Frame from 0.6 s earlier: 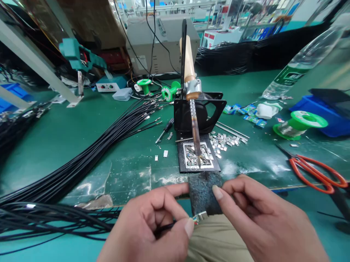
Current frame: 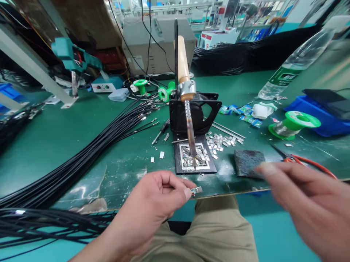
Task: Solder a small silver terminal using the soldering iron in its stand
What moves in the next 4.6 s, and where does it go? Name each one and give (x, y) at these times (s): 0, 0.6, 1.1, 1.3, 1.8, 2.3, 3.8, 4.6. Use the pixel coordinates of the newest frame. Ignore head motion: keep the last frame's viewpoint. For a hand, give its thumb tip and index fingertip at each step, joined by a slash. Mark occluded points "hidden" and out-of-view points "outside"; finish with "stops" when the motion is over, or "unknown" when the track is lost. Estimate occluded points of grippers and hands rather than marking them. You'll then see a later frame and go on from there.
black cable with small silver terminal: (195, 191) (198, 180) (198, 173) stops
left hand: (195, 188)/(185, 199) (202, 174)/(192, 186) (200, 171)/(188, 180) (199, 172)/(187, 179) stops
right hand: (251, 172)/(251, 177) (201, 172)/(207, 200) (196, 171)/(203, 189) (196, 171)/(203, 188) stops

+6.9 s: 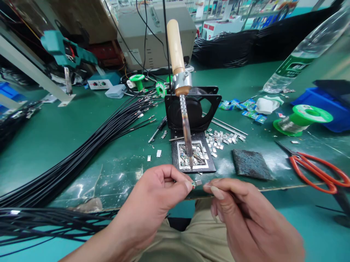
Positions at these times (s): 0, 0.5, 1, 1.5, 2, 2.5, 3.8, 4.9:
black cable with small silver terminal: (196, 183) (195, 183) (195, 179) (194, 175) stops
left hand: (198, 183)/(188, 191) (197, 183)/(186, 190) (202, 181)/(186, 185) (198, 174)/(186, 182) (200, 174)/(186, 179) (198, 174)/(185, 179) (196, 171)/(184, 177) (196, 174)/(184, 181)
right hand: (217, 190)/(209, 188) (209, 188)/(206, 188) (205, 186)/(202, 189) (203, 180)/(199, 184) (204, 178)/(199, 182) (204, 179)/(198, 182) (200, 169)/(200, 178) (200, 170)/(199, 179)

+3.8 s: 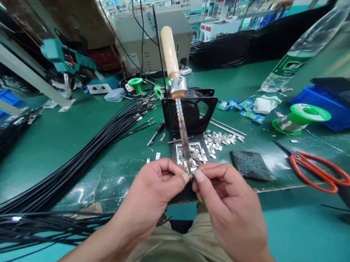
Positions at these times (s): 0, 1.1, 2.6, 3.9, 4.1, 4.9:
left hand: (193, 174)/(182, 181) (194, 177)/(182, 184) (192, 177)/(183, 183) (194, 178)/(182, 184) (192, 185)/(182, 187) (195, 177)/(184, 185)
right hand: (197, 172)/(198, 181) (198, 173)/(197, 182) (199, 179)/(196, 185) (199, 181)/(197, 186) (199, 183)/(198, 190) (199, 173)/(200, 184)

